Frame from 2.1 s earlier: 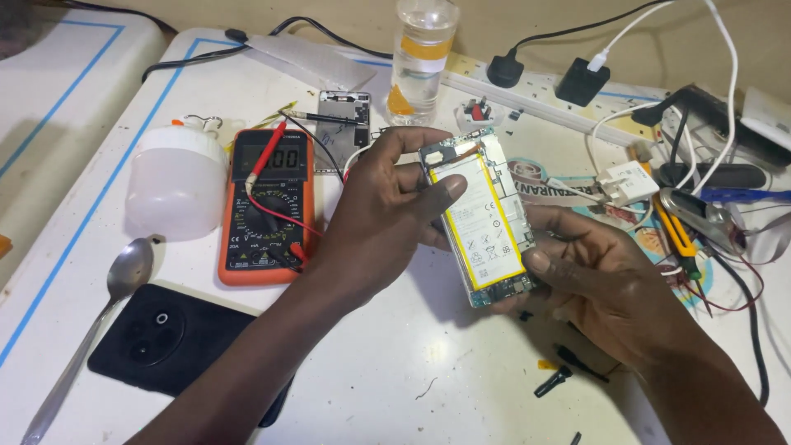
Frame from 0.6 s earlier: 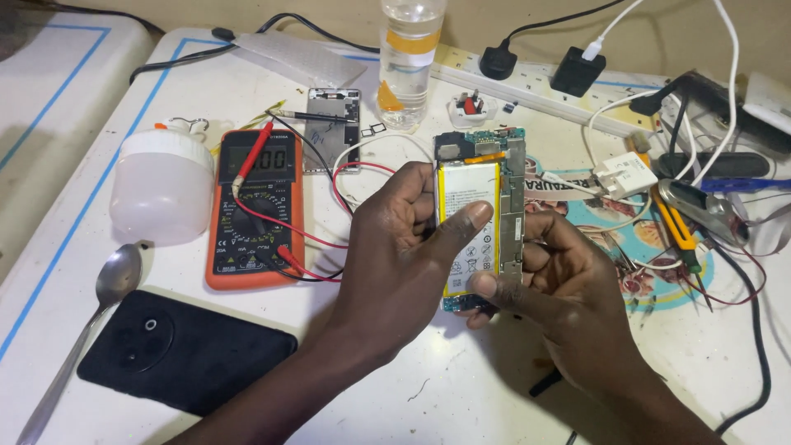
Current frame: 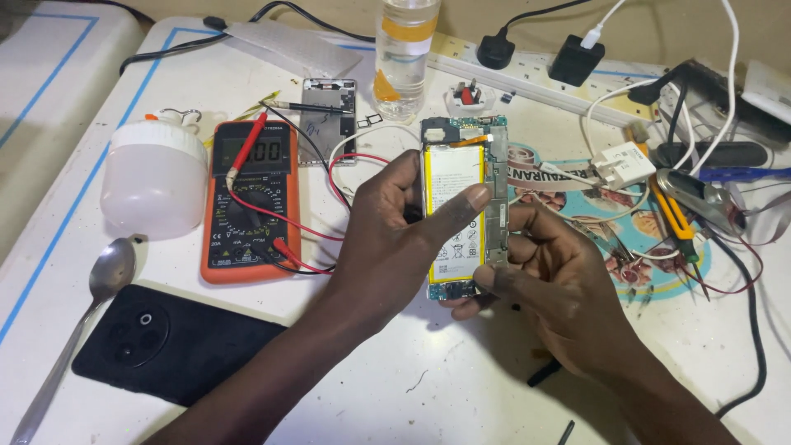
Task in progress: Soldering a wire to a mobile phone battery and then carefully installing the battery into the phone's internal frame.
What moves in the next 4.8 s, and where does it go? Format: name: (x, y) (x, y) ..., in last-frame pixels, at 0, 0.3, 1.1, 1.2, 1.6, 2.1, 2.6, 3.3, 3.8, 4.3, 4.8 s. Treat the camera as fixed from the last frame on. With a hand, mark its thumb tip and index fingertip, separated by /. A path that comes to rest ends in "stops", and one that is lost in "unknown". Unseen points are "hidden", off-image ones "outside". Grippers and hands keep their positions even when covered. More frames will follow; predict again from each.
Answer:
opened phone frame with circuit board: (465, 208) (433, 185) (434, 181) (436, 176) (430, 178) (429, 181) (429, 183) (434, 178) (487, 208) (500, 245) (501, 254)
yellow-edged phone battery: (456, 214) (422, 188) (426, 188) (427, 185) (422, 187) (417, 189) (422, 195) (428, 190) (486, 234) (518, 266) (514, 263)
left hand: (478, 189)/(474, 177) (437, 153)/(442, 126) (462, 174)/(446, 154) (477, 189)/(446, 147) (476, 188)/(436, 131) (476, 183)/(440, 157) (474, 192)/(439, 171) (469, 184)/(429, 159) (467, 208)/(449, 199) (522, 238)/(505, 223) (509, 231)/(526, 203)
right hand: (479, 273)/(483, 237) (496, 276)/(477, 222) (479, 277)/(487, 245) (484, 272)/(494, 243) (503, 271)/(496, 227) (487, 273)/(486, 234) (488, 266)/(503, 238) (501, 249)/(505, 219) (559, 203)/(570, 176) (565, 216)/(558, 197) (546, 223)/(564, 201)

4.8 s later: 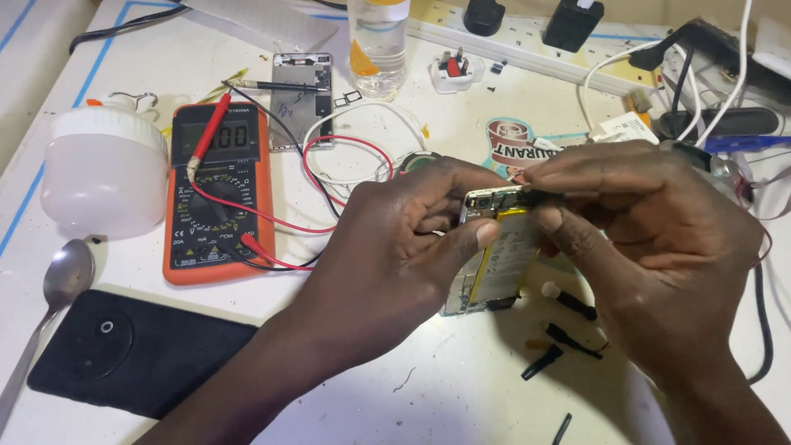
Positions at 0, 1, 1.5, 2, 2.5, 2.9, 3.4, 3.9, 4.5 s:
opened phone frame with circuit board: (487, 247) (490, 236) (493, 237) (511, 244) (489, 232) (477, 236) (512, 214) (532, 216) (530, 217)
yellow-edged phone battery: (502, 257) (497, 247) (495, 251) (516, 260) (527, 255) (584, 211) (645, 264) (633, 245) (630, 245)
left hand: (495, 223)/(514, 189) (490, 213)/(501, 165) (492, 218)/(509, 165) (502, 229)/(524, 184) (475, 198)/(485, 158) (465, 181)/(477, 176) (503, 215)/(521, 182) (501, 236)/(526, 194) (495, 234)/(523, 195)
right hand: (537, 211)/(557, 185) (526, 192)/(539, 181) (511, 226)/(526, 194) (518, 238)/(542, 213) (530, 256)/(568, 225) (632, 181)/(642, 140) (552, 214)/(569, 179) (536, 215)/(578, 196) (541, 204)/(575, 195)

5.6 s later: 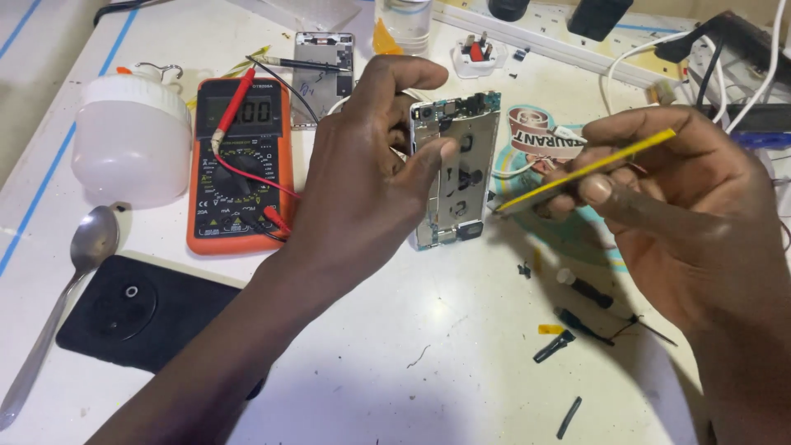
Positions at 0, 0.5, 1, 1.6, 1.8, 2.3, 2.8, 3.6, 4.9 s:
opened phone frame with circuit board: (454, 172) (469, 184) (477, 277) (486, 240) (495, 239) (506, 245) (519, 231) (508, 243) (502, 248)
yellow-edged phone battery: (583, 173) (544, 186) (539, 201) (471, 125) (476, 125) (495, 133) (509, 111) (474, 124) (493, 119)
left hand: (458, 140)/(444, 85) (460, 135)/(439, 133) (482, 189)/(511, 212) (480, 150)/(497, 151) (488, 154)/(506, 172) (515, 190)/(531, 171) (506, 179)/(521, 172) (524, 181)/(540, 186) (529, 186)/(545, 182)
right hand: (588, 196)/(599, 139) (578, 174)/(613, 148) (564, 170)/(572, 151) (489, 223)/(517, 202) (482, 222)/(521, 205) (520, 200)/(531, 197) (579, 167)/(592, 153) (558, 175)/(578, 173) (555, 191)/(562, 196)

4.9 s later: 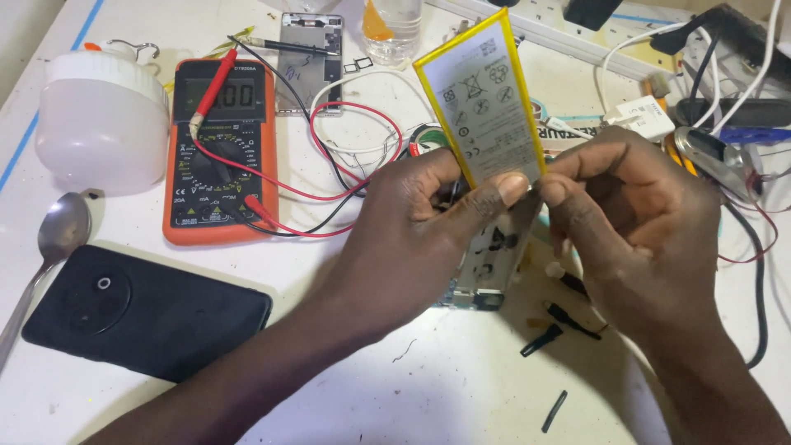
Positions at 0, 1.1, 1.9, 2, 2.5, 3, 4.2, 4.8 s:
opened phone frame with circuit board: (492, 245) (456, 224) (461, 223) (461, 225) (457, 230) (465, 224) (485, 218) (491, 217)
yellow-edged phone battery: (484, 109) (558, 167) (487, 222) (496, 218) (493, 216) (482, 223) (497, 218) (505, 212)
left hand: (520, 180)/(537, 176) (454, 175)/(494, 161) (485, 156)/(495, 165) (485, 153)/(493, 173) (480, 142)/(481, 183) (483, 171)/(496, 164) (491, 196)/(490, 124) (491, 185)/(469, 141)
right hand: (547, 186)/(554, 191) (562, 191)/(626, 102) (494, 218)/(529, 159) (507, 205)/(540, 160) (520, 195)/(542, 167) (503, 204)/(526, 166) (512, 189)/(535, 158) (519, 184)/(528, 184)

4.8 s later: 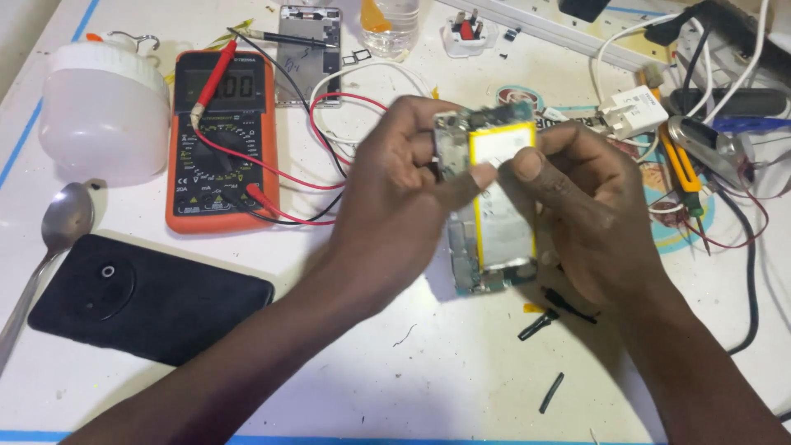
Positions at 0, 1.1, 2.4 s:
opened phone frame with circuit board: (489, 200) (468, 177) (530, 211)
yellow-edged phone battery: (503, 195) (480, 176) (535, 197)
left hand: (489, 168)/(467, 125) (437, 105)/(472, 104) (464, 223)/(504, 175)
right hand: (517, 167)/(525, 168) (490, 190)/(507, 190) (533, 172)/(541, 157)

